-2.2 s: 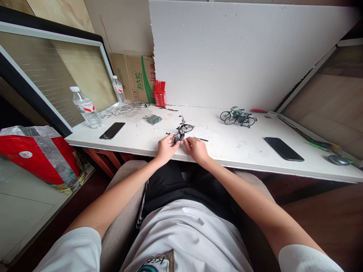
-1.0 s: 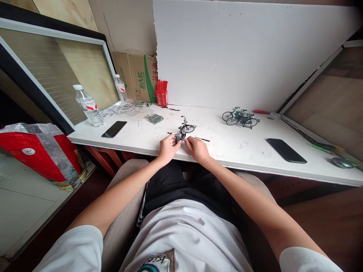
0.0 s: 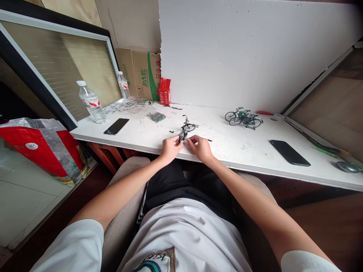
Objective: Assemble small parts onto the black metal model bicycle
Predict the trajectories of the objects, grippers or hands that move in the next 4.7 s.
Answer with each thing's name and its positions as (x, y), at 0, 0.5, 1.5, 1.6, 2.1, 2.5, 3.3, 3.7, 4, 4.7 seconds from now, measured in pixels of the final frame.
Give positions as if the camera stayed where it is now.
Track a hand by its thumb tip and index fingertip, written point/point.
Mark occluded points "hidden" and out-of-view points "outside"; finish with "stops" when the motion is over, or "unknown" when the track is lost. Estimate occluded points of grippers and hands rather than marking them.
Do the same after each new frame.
left hand: (186, 142)/(182, 144) (186, 143)/(183, 143) (186, 140)/(184, 137) (186, 140)/(184, 139) (184, 141)/(184, 141) (183, 138)/(183, 136) (183, 138)/(184, 135) (184, 137)/(186, 140) (185, 138)/(185, 144) (187, 139)/(187, 142)
right hand: (187, 139)/(188, 143) (187, 139)/(186, 143) (187, 141)/(188, 135) (187, 143)/(188, 135) (188, 143)/(184, 141) (186, 141)/(185, 142) (186, 139)/(188, 141) (186, 139)/(189, 143) stops

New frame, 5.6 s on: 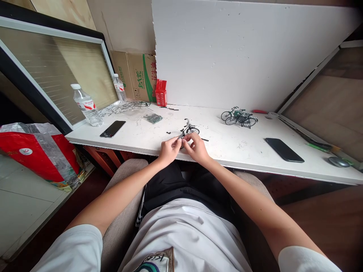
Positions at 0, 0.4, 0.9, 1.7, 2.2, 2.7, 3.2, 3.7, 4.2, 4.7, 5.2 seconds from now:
black metal model bicycle: (188, 131) (188, 131) (189, 131) (189, 132) (188, 132) (185, 132) (184, 130) (184, 131) (183, 131) (181, 130) (177, 131)
left hand: (182, 140)/(183, 144) (182, 140)/(183, 145) (183, 140)/(184, 142) (181, 139)/(183, 144) (182, 140)/(181, 141) (180, 137)/(180, 138) stops

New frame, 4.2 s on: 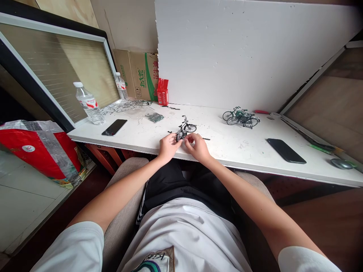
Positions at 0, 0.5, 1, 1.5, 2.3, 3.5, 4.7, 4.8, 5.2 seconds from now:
black metal model bicycle: (184, 130) (183, 129) (179, 131) (178, 131) (181, 127) (184, 112) stops
left hand: (185, 140)/(180, 136) (185, 142)/(182, 136) (184, 143)/(181, 135) (183, 142)/(180, 134) (186, 140)/(183, 139) (198, 119)/(192, 119) (196, 120)/(194, 120) stops
right hand: (185, 140)/(186, 141) (188, 135)/(188, 140) (188, 134)/(187, 140) (186, 135)/(185, 138) (189, 131)/(187, 131) (201, 120)/(194, 125) stops

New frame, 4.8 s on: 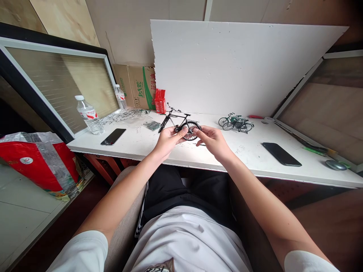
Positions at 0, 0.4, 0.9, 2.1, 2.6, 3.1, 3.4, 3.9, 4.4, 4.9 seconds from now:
black metal model bicycle: (178, 123) (178, 123) (178, 124) (160, 119) (159, 118) (161, 121) (164, 123) (166, 125) (168, 124) (174, 122)
left hand: (190, 128)/(189, 128) (190, 128)/(189, 129) (191, 128)/(189, 129) (171, 119)/(167, 122) (170, 122)/(166, 124) (172, 124)/(168, 125) (176, 126)/(171, 127) (178, 127)/(175, 129) (179, 128)/(175, 129) (186, 131)/(179, 128)
right hand: (193, 128)/(189, 133) (193, 129)/(189, 133) (193, 129)/(190, 131) (192, 133)/(189, 134) (175, 143)/(174, 142) (175, 135)/(177, 141) (179, 133)/(180, 140) (194, 128)/(194, 130) (197, 130)/(198, 131) (194, 131)/(196, 131)

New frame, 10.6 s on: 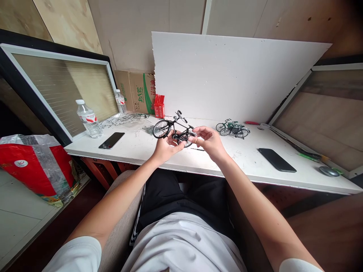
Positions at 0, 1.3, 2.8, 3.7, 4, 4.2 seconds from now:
black metal model bicycle: (175, 130) (169, 129) (156, 119) (156, 120) stops
left hand: (188, 143)/(180, 135) (181, 136)/(175, 135) (163, 124)/(159, 123) (165, 125)/(162, 125) stops
right hand: (189, 138)/(192, 133) (195, 147)/(194, 149) (190, 135)/(188, 132) (191, 136)/(188, 130) (191, 136)/(190, 127) (190, 136)/(190, 127)

